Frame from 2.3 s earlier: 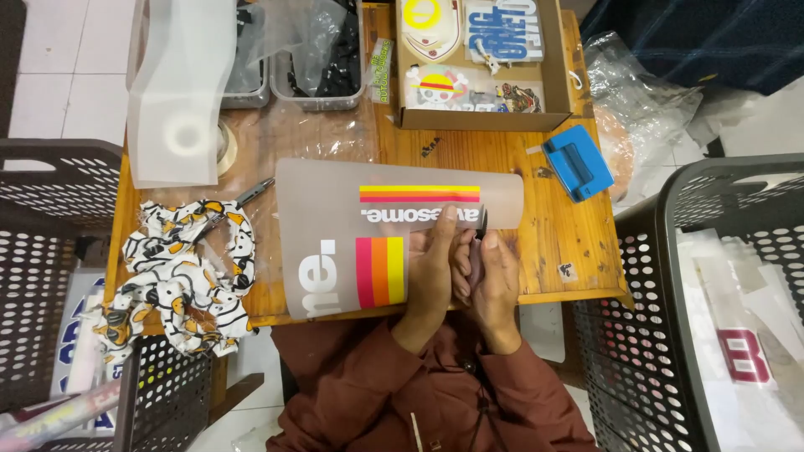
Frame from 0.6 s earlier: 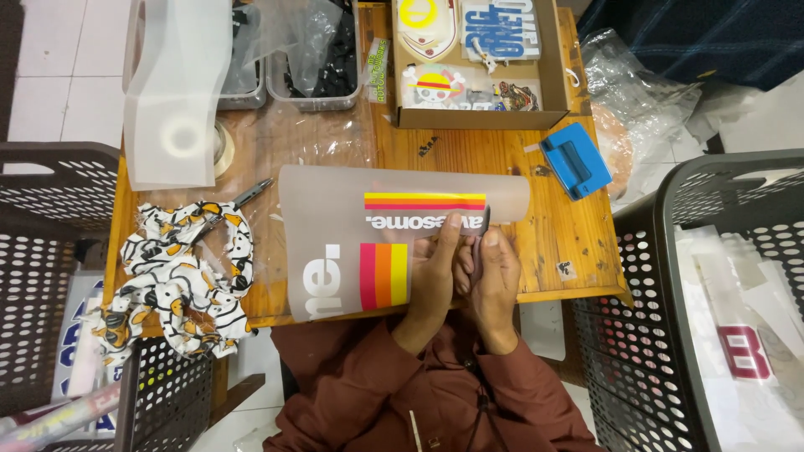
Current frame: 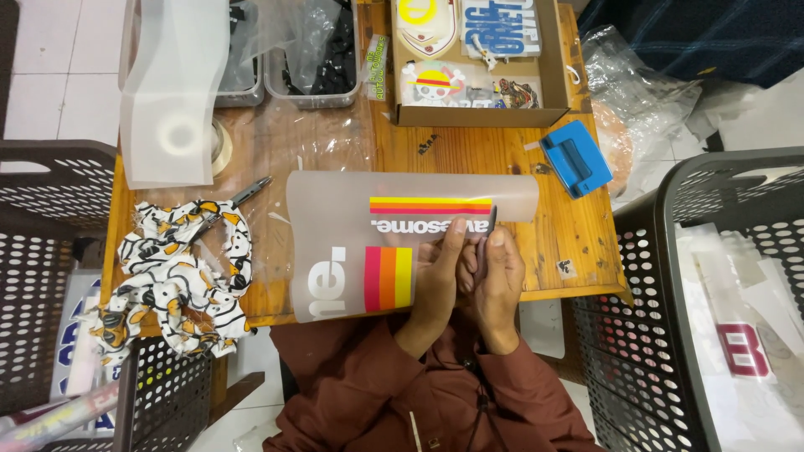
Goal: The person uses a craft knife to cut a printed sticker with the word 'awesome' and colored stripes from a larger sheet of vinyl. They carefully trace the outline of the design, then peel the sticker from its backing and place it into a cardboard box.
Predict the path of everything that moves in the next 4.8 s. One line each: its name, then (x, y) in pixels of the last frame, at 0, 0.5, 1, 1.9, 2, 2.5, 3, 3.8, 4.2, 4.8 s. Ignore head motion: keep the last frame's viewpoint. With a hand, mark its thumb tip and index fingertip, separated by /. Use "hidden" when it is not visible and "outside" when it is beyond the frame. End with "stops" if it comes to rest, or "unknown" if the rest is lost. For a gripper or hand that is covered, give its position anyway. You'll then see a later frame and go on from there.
translucent vinyl sheet with 'awesome.' print and colored stripes: (381, 234) (385, 238) (385, 239) (382, 245) (382, 246) (382, 248) (376, 245) (433, 64) (426, 69) (396, 100)
small cutting snips with mauve handle and black blades: (485, 246) (491, 244) (493, 245) (496, 250) (496, 250) (496, 251) (493, 254) (538, 251) (516, 252) (456, 277)
left hand: (461, 217)/(480, 254) (465, 222)/(483, 259) (465, 223)/(484, 261) (468, 235)/(484, 268) (467, 236)/(483, 269) (469, 236)/(485, 268) (463, 233)/(481, 269) (481, 156)/(482, 137) (458, 149)/(457, 151) (439, 155)/(440, 130)
right hand: (499, 234)/(471, 242) (507, 233)/(478, 249) (507, 233)/(478, 248) (515, 238)/(483, 248) (515, 238)/(481, 250) (513, 240)/(482, 250) (507, 246)/(475, 253) (557, 245)/(522, 242) (535, 236)/(497, 232) (464, 264)/(454, 212)

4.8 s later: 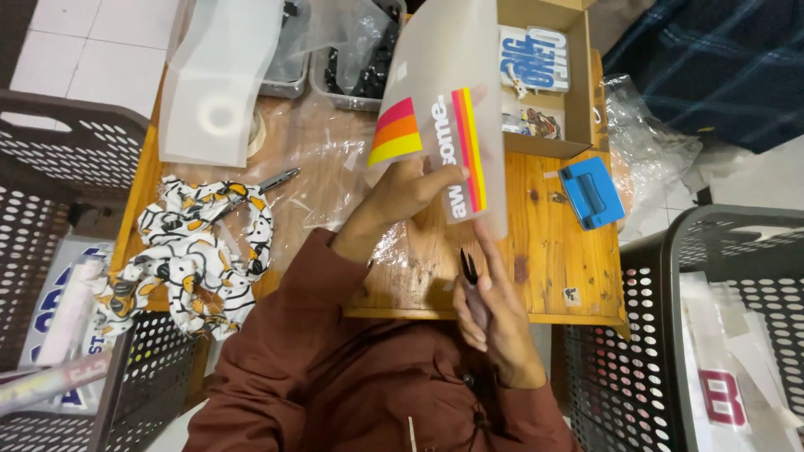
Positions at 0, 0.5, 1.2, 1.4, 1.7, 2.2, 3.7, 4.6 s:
translucent vinyl sheet with 'awesome.' print and colored stripes: (440, 110) (428, 129) (432, 131) (437, 133) (438, 135) (445, 144) (453, 149) (457, 152)
left hand: (474, 168)/(476, 145) (444, 191)/(452, 186) (457, 190)/(460, 164) (451, 198)/(457, 174) (447, 207)/(453, 184) (457, 214)/(464, 194) (462, 225)/(467, 200) (461, 232)/(466, 207)
right hand: (486, 276)/(476, 226) (480, 276)/(444, 298) (480, 285)/(453, 244) (487, 278)/(454, 244) (488, 277)/(462, 242) (486, 276)/(449, 267) (500, 272)/(464, 267) (498, 271)/(460, 291)

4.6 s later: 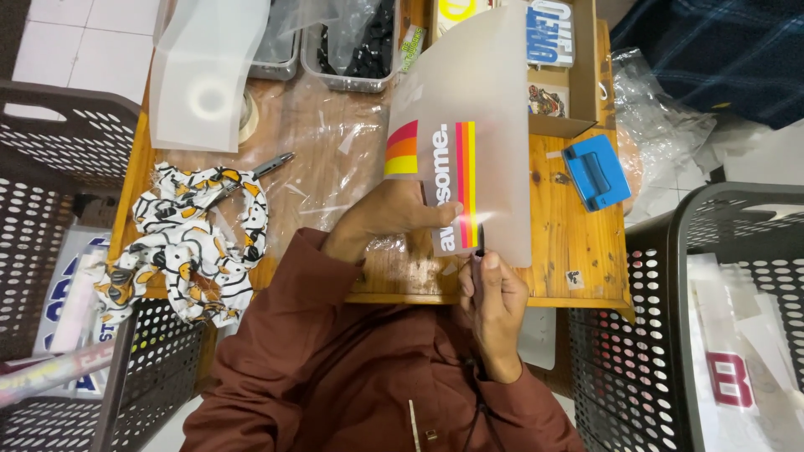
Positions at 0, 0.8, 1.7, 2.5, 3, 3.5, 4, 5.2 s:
translucent vinyl sheet with 'awesome.' print and colored stripes: (452, 133) (457, 138) (458, 140) (462, 147) (467, 148) (474, 150) (477, 156) (485, 162)
small cutting snips with mauve handle and black blades: (477, 265) (480, 263) (481, 261) (486, 258) (487, 257) (488, 256) (497, 251) (501, 249)
left hand: (456, 216)/(463, 189) (458, 223)/(464, 204) (459, 226)/(468, 201) (465, 240)/(471, 210) (476, 205)/(477, 170) (471, 187)/(469, 166) (480, 192)/(481, 174) (482, 195)/(487, 176)
right hand: (495, 255)/(457, 276) (498, 252)/(466, 288) (496, 252)/(473, 278) (501, 248)/(474, 266) (501, 246)/(476, 265) (501, 247)/(476, 257) (511, 245)/(472, 242) (511, 245)/(475, 239)

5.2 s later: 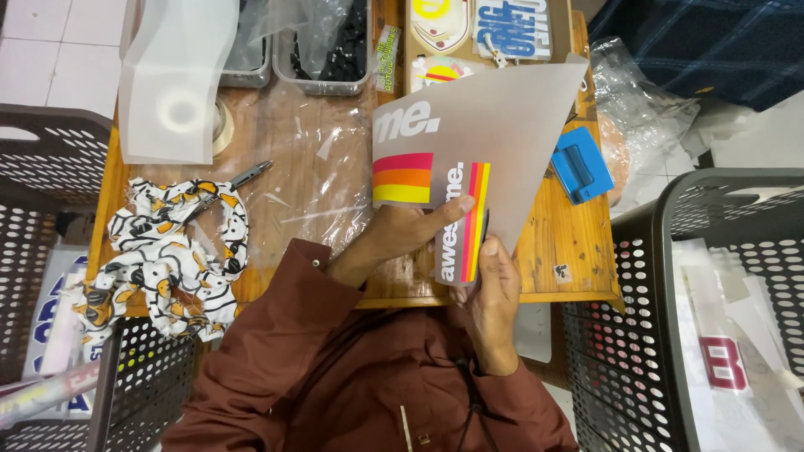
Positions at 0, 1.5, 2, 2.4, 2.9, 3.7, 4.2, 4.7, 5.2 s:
translucent vinyl sheet with 'awesome.' print and colored stripes: (461, 163) (471, 178) (471, 181) (473, 182) (474, 184) (474, 187) (471, 182) (446, 173) (453, 181)
small cutting snips with mauve handle and black blades: (484, 249) (494, 241) (495, 237) (497, 233) (500, 228) (503, 226) (503, 223) (530, 237) (533, 222)
left hand: (459, 197)/(464, 177) (463, 224)/(466, 198) (467, 213)/(469, 194) (468, 215)/(470, 199) (466, 219)/(471, 201) (476, 227)/(474, 195) (473, 225)/(474, 192) (458, 199)/(456, 169) (465, 206)/(468, 187)
right hand: (493, 245)/(457, 240) (508, 238)/(472, 235) (509, 232)/(468, 230) (510, 232)/(470, 228) (515, 231)/(473, 222) (520, 229)/(478, 225) (517, 227)/(481, 233) (544, 223)/(515, 217) (534, 201)/(499, 212)

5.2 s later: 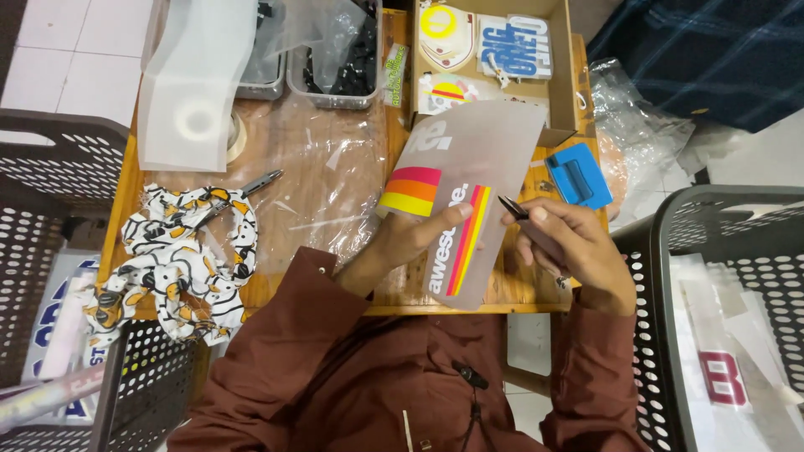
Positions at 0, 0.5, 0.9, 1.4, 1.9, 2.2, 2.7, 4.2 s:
translucent vinyl sheet with 'awesome.' print and colored stripes: (461, 190) (462, 206) (458, 207) (445, 214) (445, 214) (447, 215) (444, 219) (444, 222)
small cutting snips with mauve handle and black blades: (536, 231) (537, 230) (533, 224) (529, 224) (525, 222) (526, 221) (520, 222) (507, 216)
left hand: (473, 213)/(475, 196) (476, 229)/(475, 206) (481, 230)/(479, 208) (403, 257)/(409, 237) (390, 266)/(397, 244) (391, 266)/(396, 244) (394, 267)/(400, 244) (393, 278)/(399, 251)
right hand: (537, 211)/(504, 221) (530, 207)/(525, 254) (519, 201)/(524, 256) (521, 201)/(525, 252) (518, 199)/(525, 243) (520, 199)/(525, 241) (509, 207)/(515, 243) (498, 212)/(498, 241)

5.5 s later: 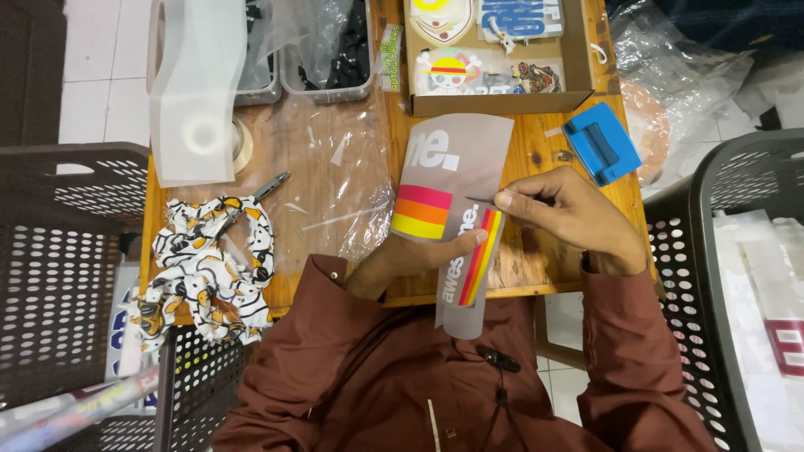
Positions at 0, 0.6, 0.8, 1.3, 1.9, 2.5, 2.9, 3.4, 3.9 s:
translucent vinyl sheet with 'awesome.' print and colored stripes: (461, 211) (464, 211) (465, 211) (466, 216) (465, 218) (461, 221) (459, 242) (489, 150) (467, 143)
small cutting snips with mauve handle and black blades: (507, 202) (508, 204) (508, 204) (505, 206) (505, 208) (608, 151) (530, 131) (646, 110) (568, 212)
left hand: (408, 275)/(413, 244) (409, 274)/(413, 242) (408, 274)/(413, 241) (484, 237)/(484, 193) (486, 242)/(489, 196) (472, 248)/(469, 208) (449, 269)/(437, 241) (339, 177)/(406, 145) (394, 117)/(394, 109)
right hand: (496, 198)/(509, 233) (495, 199)/(507, 237) (499, 201)/(514, 236) (491, 199)/(504, 237) (498, 206)/(481, 223) (566, 164)/(586, 170) (482, 170)/(514, 149) (578, 91)/(638, 103) (524, 181)/(551, 207)

